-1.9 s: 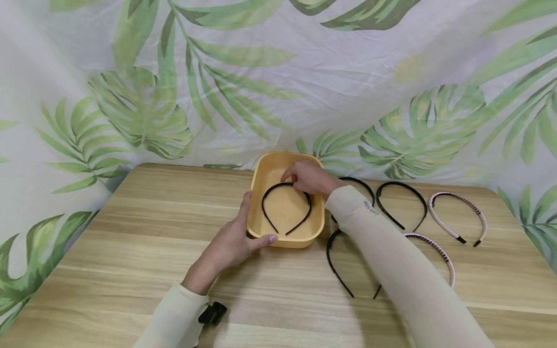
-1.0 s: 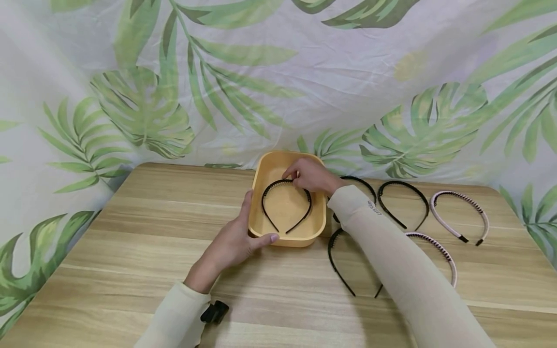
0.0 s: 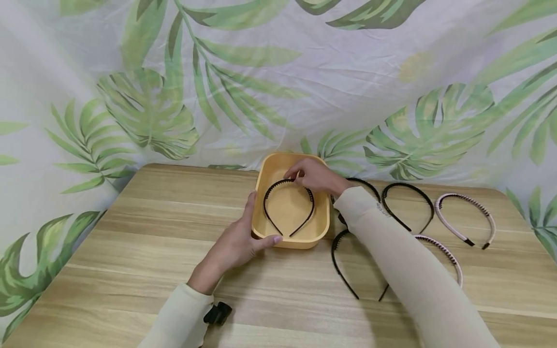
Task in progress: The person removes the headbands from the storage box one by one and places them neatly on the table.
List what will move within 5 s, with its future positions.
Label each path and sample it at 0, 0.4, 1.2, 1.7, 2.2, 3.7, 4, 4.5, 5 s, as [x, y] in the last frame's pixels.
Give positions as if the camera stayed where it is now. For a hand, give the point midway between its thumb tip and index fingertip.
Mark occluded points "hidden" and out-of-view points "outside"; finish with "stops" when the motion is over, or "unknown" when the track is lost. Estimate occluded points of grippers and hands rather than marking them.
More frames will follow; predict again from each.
black toothed headband: [289, 204] [289, 203] [292, 196] [299, 193] [310, 194] [376, 215] [400, 228] [442, 254] [476, 273]
right hand: [280, 179] [279, 178] [283, 171] [289, 166] [301, 165] [357, 184] [377, 194] [418, 218] [448, 235]

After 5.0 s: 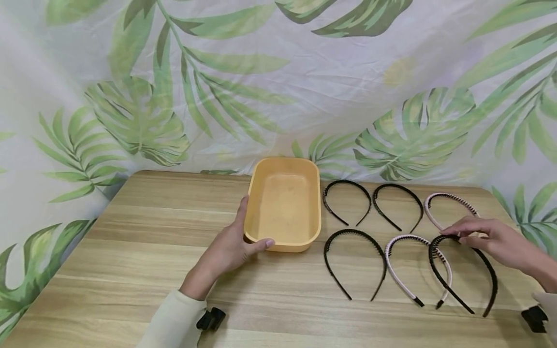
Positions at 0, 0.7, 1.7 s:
black toothed headband: [463, 271] [487, 278] [486, 280]
right hand: [437, 234] [460, 242] [460, 247]

